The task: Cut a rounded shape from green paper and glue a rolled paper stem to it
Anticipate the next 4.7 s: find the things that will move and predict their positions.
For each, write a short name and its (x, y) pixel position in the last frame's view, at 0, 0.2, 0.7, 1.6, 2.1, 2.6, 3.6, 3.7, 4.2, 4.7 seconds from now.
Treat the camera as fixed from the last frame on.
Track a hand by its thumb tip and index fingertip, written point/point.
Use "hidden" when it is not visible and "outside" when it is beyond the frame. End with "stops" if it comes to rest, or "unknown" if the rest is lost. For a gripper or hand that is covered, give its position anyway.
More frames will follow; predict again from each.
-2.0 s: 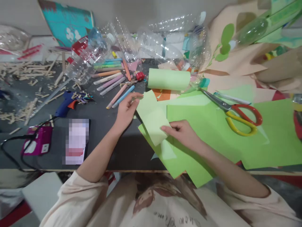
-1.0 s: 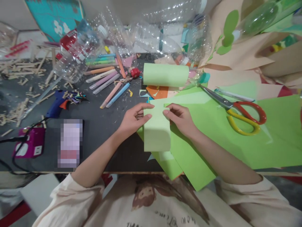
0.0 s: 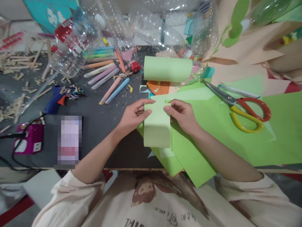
light green paper piece: (157, 124) (157, 124) (157, 124) (158, 125) (157, 125) (157, 125) (151, 135) (151, 137) (161, 106) (160, 99)
left hand: (155, 111)/(154, 103) (155, 111)/(155, 104) (155, 110)/(155, 104) (155, 111)/(156, 107) (153, 110)/(153, 98) (155, 110)/(154, 101) (152, 117)/(158, 113) (153, 118)/(159, 112) (153, 114)/(151, 97) (142, 99)/(140, 94)
right hand: (163, 106)/(167, 112) (164, 106)/(167, 113) (164, 106)/(168, 113) (164, 106)/(167, 113) (163, 107)/(167, 113) (163, 107)/(167, 113) (155, 119)/(160, 123) (154, 121)/(162, 125) (176, 94)/(178, 103) (177, 94)/(177, 102)

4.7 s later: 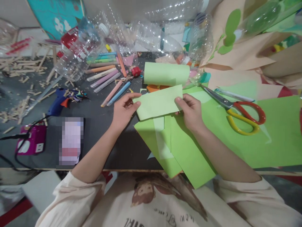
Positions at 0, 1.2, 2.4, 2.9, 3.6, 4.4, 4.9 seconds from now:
light green paper piece: (159, 103) (160, 97) (162, 100) (163, 120) (154, 116) stops
plastic bottle wrapped in green paper: (173, 74) (173, 74) (173, 74) (173, 74) (173, 74) (173, 74) (169, 60)
left hand: (142, 102)/(141, 97) (140, 101)/(135, 100) (144, 110)/(141, 89) (159, 131)/(167, 126) (168, 142)/(173, 125) (167, 137)/(171, 120) (167, 137)/(171, 121)
right hand: (175, 98)/(176, 106) (175, 97)/(183, 106) (178, 95)/(180, 101) (170, 109)/(170, 113) (165, 105)/(158, 97) (210, 89)/(206, 91) (189, 76)/(179, 69)

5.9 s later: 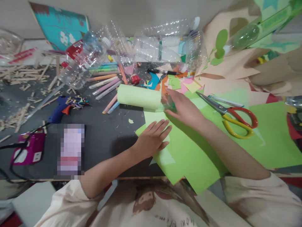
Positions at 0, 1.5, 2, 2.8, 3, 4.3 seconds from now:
plastic bottle wrapped in green paper: (145, 98) (158, 73) stops
black pen: (165, 73) (182, 95) (183, 119) (184, 121) (189, 119) (178, 125)
left hand: (167, 142)/(171, 127) (164, 146)/(166, 148) (164, 146)/(169, 147) (171, 148)/(174, 132) (170, 148)/(174, 133) (164, 147)/(169, 133)
right hand: (166, 109)/(162, 93) (173, 102)/(179, 109) (168, 113)/(165, 106) (170, 114)/(167, 106) (172, 111)/(171, 106) (164, 118)/(159, 113)

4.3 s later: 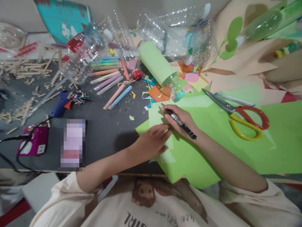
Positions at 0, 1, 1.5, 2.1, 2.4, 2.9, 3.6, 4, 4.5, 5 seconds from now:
black pen: (180, 124) (177, 122) (175, 121) (174, 122) (177, 120) (177, 122) (174, 124) (177, 120) (175, 121) (177, 118)
left hand: (165, 145)/(170, 131) (163, 147)/(169, 137) stops
right hand: (165, 116)/(160, 110) (152, 120)/(153, 123) (152, 121)/(159, 126) (152, 122)/(158, 127) (153, 119)/(159, 124) (154, 118)/(158, 124) (154, 120)/(159, 126) (155, 117)/(161, 123) (155, 117)/(162, 122) (157, 114)/(164, 120)

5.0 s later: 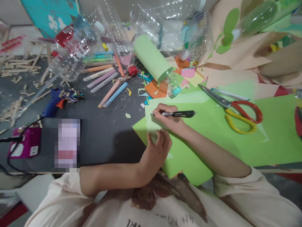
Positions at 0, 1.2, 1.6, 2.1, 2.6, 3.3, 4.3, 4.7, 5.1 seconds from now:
black pen: (174, 114) (186, 106) (192, 107) (192, 105) (193, 104) (189, 104) (190, 106) (197, 103) (182, 118)
right hand: (154, 111)/(161, 117) (162, 107)/(170, 113) (166, 107)/(173, 115) (166, 107)/(174, 114) (166, 107)/(174, 114) (168, 111)/(174, 117) (169, 111)/(176, 117) (169, 103)/(171, 112) (167, 105)/(161, 102)

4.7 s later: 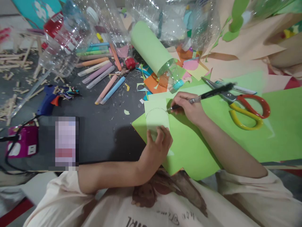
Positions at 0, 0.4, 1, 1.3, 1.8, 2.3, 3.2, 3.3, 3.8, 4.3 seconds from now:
light green paper piece: (157, 120) (157, 120) (156, 120) (161, 115) (154, 105) (148, 101) (154, 108) (152, 107) (153, 110) (152, 110)
black pen: (201, 98) (183, 114) (184, 115) (205, 110) (204, 111) (169, 132) stops
left hand: (161, 140)/(166, 129) (160, 140)/(167, 129) (160, 139)/(166, 130) (150, 114)/(148, 98) (150, 109)/(152, 111) (147, 107)/(148, 106) (158, 113)/(160, 113) (157, 112)/(158, 112) (155, 112)/(156, 112) (153, 113)/(153, 114)
right hand: (170, 99)/(172, 108) (167, 101)/(161, 98) (164, 106)/(160, 98) (174, 103)/(175, 90) (179, 95)/(179, 88) (168, 104)/(162, 104) (168, 107)/(172, 115) (184, 104)/(183, 118) (239, 118)/(239, 102) (239, 115)/(234, 94)

